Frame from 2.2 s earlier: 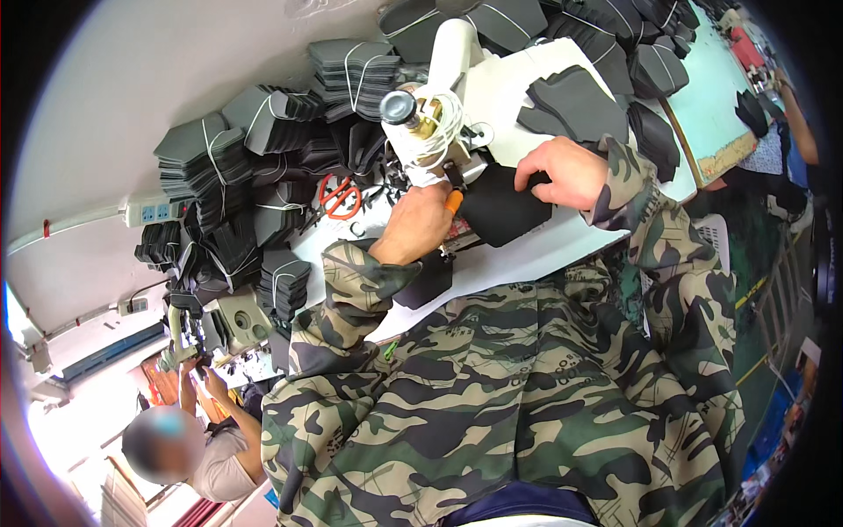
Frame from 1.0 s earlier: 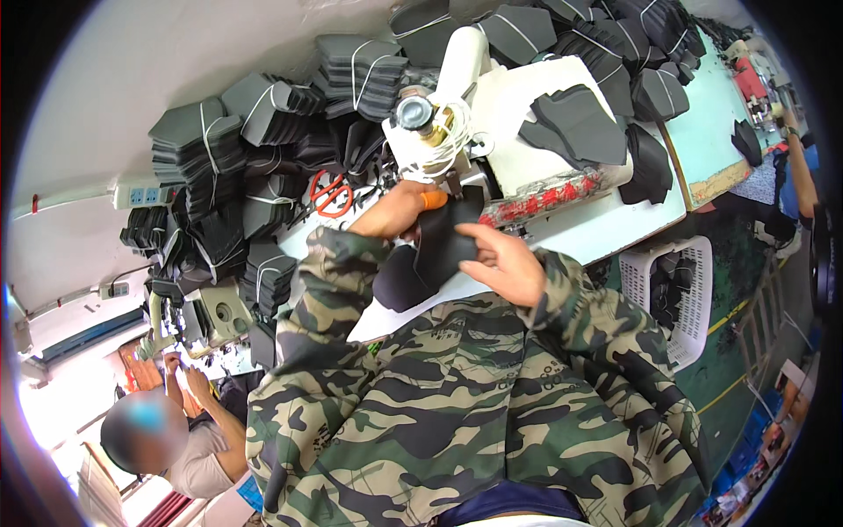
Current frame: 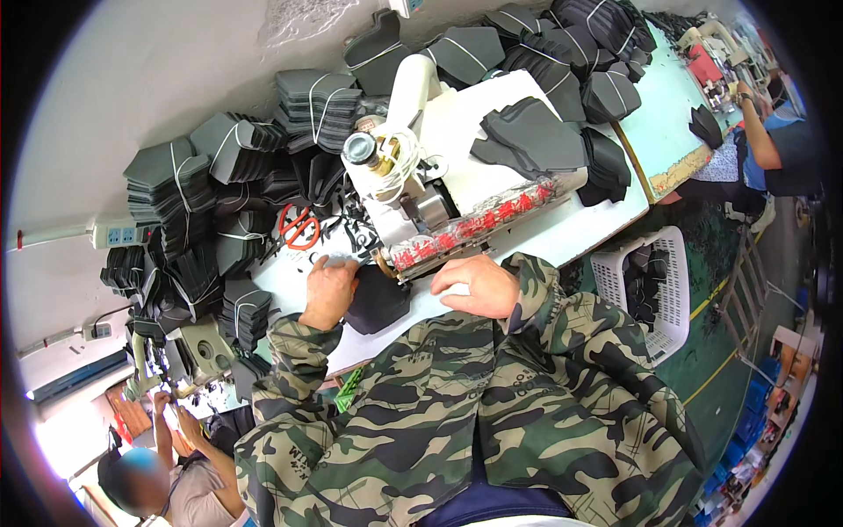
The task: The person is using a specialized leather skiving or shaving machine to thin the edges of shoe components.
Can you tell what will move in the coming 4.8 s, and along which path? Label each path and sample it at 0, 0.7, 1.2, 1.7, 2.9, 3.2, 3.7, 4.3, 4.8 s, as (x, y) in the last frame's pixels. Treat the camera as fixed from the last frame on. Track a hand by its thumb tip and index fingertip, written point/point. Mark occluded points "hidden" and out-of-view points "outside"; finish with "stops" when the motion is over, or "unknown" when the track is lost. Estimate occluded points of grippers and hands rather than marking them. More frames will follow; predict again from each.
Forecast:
black leather shoe piece: (375, 299) (431, 251) (436, 268) (412, 257) (491, 258) (493, 255) (487, 246) (587, 186) (544, 126)
left hand: (356, 280)/(354, 269) (403, 217)/(409, 228) (415, 254)/(420, 268) (402, 214)/(409, 226) (450, 219)/(467, 241) (450, 216)/(463, 242) (448, 212)/(460, 235) (365, 272)/(349, 252) (372, 287)/(354, 254)
right hand: (450, 303)/(439, 294) (462, 235)/(452, 222) (455, 270)/(449, 255) (439, 276)/(435, 247) (530, 251)/(526, 220) (529, 249)/(526, 219) (522, 243)/(520, 211) (586, 206)/(600, 172) (558, 110)/(555, 102)

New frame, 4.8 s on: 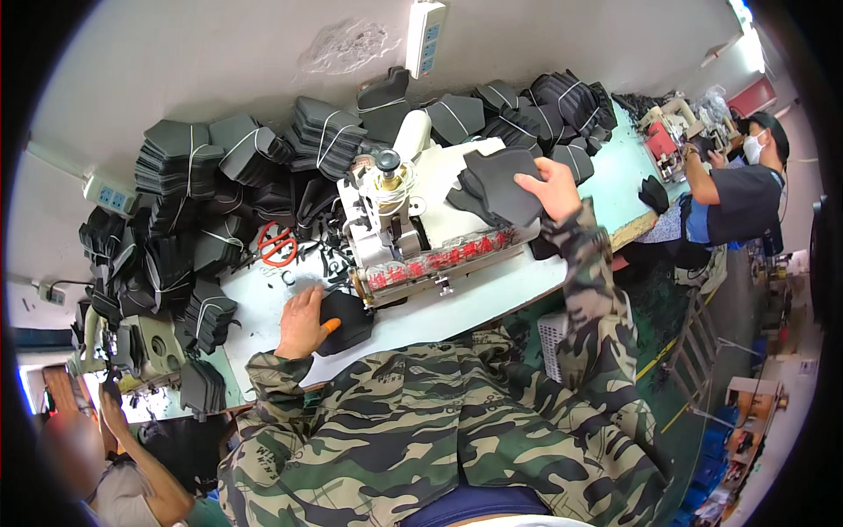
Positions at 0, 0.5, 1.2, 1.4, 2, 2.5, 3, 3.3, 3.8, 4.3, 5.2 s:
black leather shoe piece: (346, 321) (348, 322) (392, 288) (383, 281) (438, 263) (384, 296) (418, 275) (507, 187) stops
black leather shoe piece: hidden hidden (346, 321) (346, 321) (346, 321) (346, 321) (346, 321) (342, 324) (387, 311) (421, 267) (388, 284)
left hand: (332, 320)/(319, 287) (325, 330)/(321, 304) (371, 290)/(370, 291) (361, 272)/(359, 283) (384, 260)/(384, 270) (375, 276)/(381, 288) (377, 261)/(384, 271) (330, 304)/(317, 297) (373, 302)/(372, 297) (382, 258)/(383, 272) (377, 252)/(383, 265)
right hand: (520, 171)/(518, 165) (457, 190)/(464, 154) (427, 300)/(420, 290) (416, 288)/(411, 273) (454, 258)/(441, 254) (399, 317)/(393, 297) (433, 297)/(428, 283) (517, 208)/(518, 188) (417, 315)/(406, 307) (434, 261)/(423, 255) (409, 314)/(411, 277)

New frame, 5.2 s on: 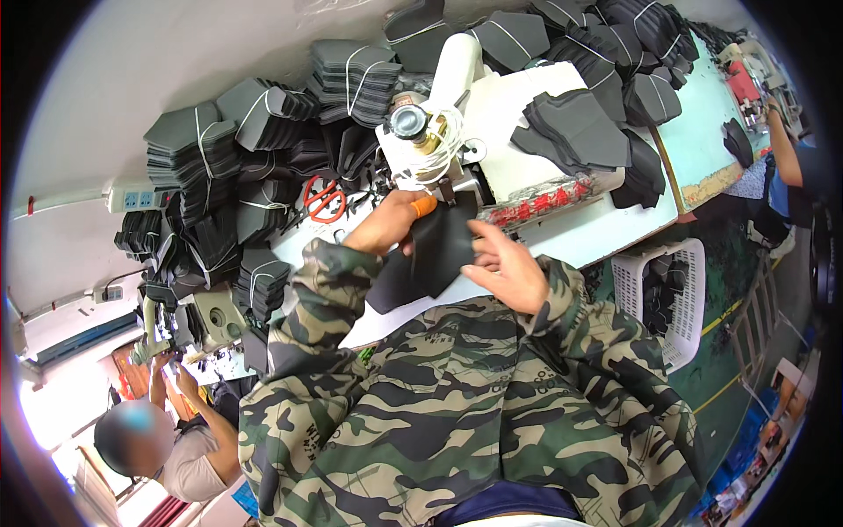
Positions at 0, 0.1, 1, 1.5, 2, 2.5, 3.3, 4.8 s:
black leather shoe piece: (443, 242) (470, 232) (585, 128) (585, 128) (585, 128) (585, 128) (585, 128) hidden
black leather shoe piece: (393, 283) (393, 283) (447, 292) (454, 239) (484, 227) (498, 245) (439, 243) (588, 126)
black leather shoe piece: hidden hidden hidden (402, 286) (402, 286) (402, 286) (402, 286) (446, 242)
left hand: (433, 200)/(441, 213) (434, 207)/(446, 216) (435, 275)/(431, 273) (430, 209)/(436, 221) (445, 204)/(440, 218) (437, 231)/(440, 247) (430, 202)/(436, 216) (423, 204)/(430, 215)
right hand: (469, 270)/(473, 226) (485, 261)/(492, 229) (478, 280)/(462, 268) (484, 229)/(478, 213) (508, 205)/(490, 199) (506, 240)/(494, 220) (480, 260)/(471, 251) (481, 236)/(474, 218)

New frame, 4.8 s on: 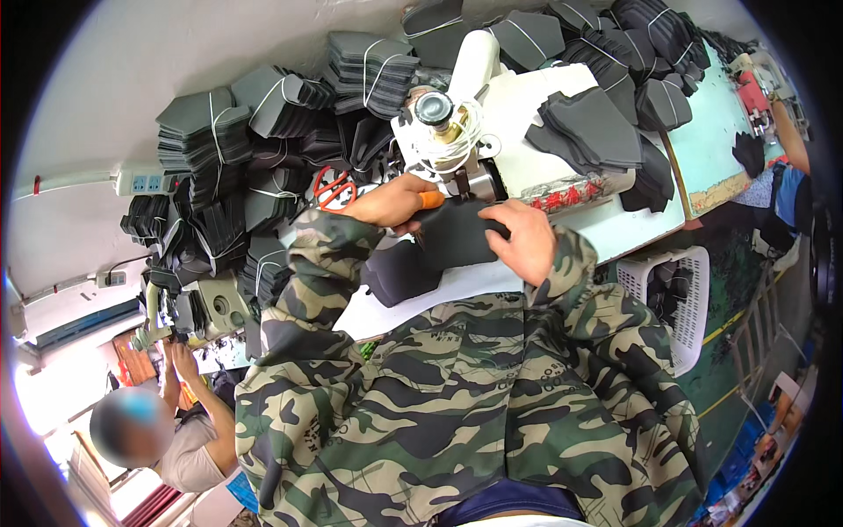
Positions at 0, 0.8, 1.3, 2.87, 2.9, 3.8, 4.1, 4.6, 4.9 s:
black leather shoe piece: (460, 233) (430, 251) (490, 224) (608, 121) (608, 121) (608, 121) (608, 121) (608, 121) hidden
black leather shoe piece: (398, 274) (398, 274) (398, 274) (489, 224) (490, 225) (490, 254) (427, 248) (506, 209) (608, 119)
left hand: (434, 199)/(442, 211) (430, 209)/(434, 222) (445, 202)/(455, 217) (448, 199)/(450, 208) (449, 201)/(451, 209) (457, 236)/(465, 248) (431, 198)/(438, 210) (439, 193)/(444, 210) (398, 271)/(388, 253)
right hand: (492, 232)/(485, 214) (437, 276)/(433, 240) (505, 252)/(501, 230) (507, 211)/(492, 202) (509, 212)/(493, 205) (501, 264)/(494, 239) (440, 275)/(436, 244) (518, 239)/(510, 219) (609, 170)/(605, 137)

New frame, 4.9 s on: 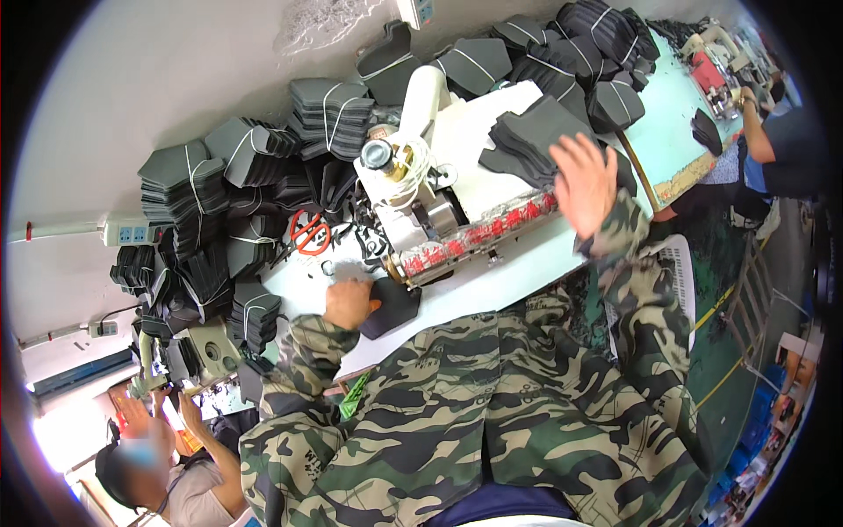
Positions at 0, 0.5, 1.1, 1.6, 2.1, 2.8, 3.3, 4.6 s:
black leather shoe piece: (389, 306) (425, 294) (457, 243) (412, 283) (433, 262) (558, 131) stops
black leather shoe piece: hidden hidden (389, 307) (389, 307) (389, 307) (389, 305) (412, 285) (446, 277)
left hand: (377, 305)/(365, 288) (411, 281)/(409, 285) (417, 232)/(419, 248) (405, 248)/(413, 260) (407, 231)/(423, 236) (374, 299)/(366, 287) (401, 266)/(404, 275) (421, 260)/(432, 268)
right hand: (566, 179)/(558, 148) (462, 286)/(447, 277) (476, 230)/(466, 225) (429, 302)/(419, 280) (471, 273)/(469, 251) (502, 227)/(503, 203) (458, 268)/(448, 255) (466, 284)/(456, 258)

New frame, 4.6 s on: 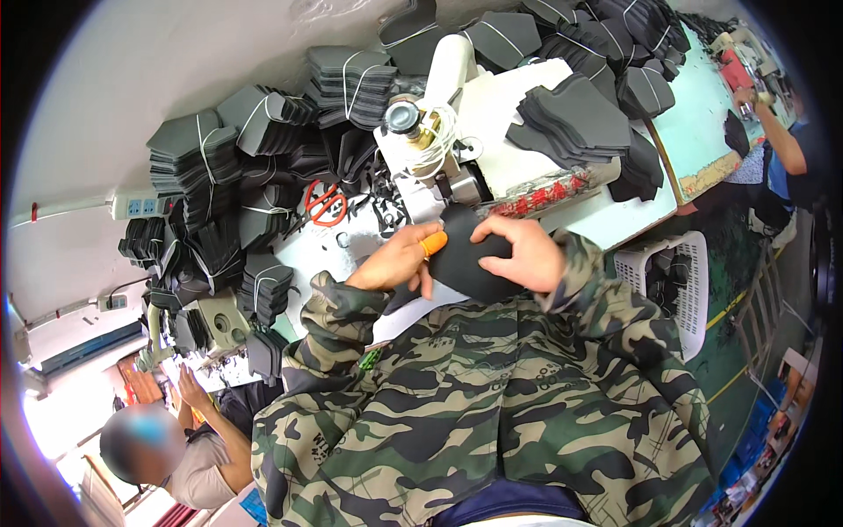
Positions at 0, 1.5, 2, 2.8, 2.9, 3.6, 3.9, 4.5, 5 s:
black leather shoe piece: (470, 254) (585, 109) (585, 109) (585, 109) (585, 109) (585, 109) hidden hidden hidden
black leather shoe piece: (400, 296) (401, 281) (439, 246) (473, 249) (458, 263) (476, 229) (583, 107) stops
black leather shoe piece: hidden hidden (395, 292) (395, 292) (395, 292) (395, 292) (399, 281) (436, 287) (441, 247)
left hand: (442, 235)/(452, 244) (388, 268)/(380, 257) (419, 221)/(422, 231) (446, 238)/(450, 246) (435, 239)/(443, 245) (436, 204)/(442, 220) (391, 266)/(376, 247) (433, 273)/(426, 272) (420, 230)/(424, 243)
right hand: (487, 263)/(477, 235) (479, 263)/(471, 246) (477, 229)/(468, 214) (485, 248)/(475, 231) (470, 257)/(462, 237) (496, 247)/(489, 230) (606, 135)/(603, 105) (482, 282)/(467, 273) (480, 233)/(471, 222)

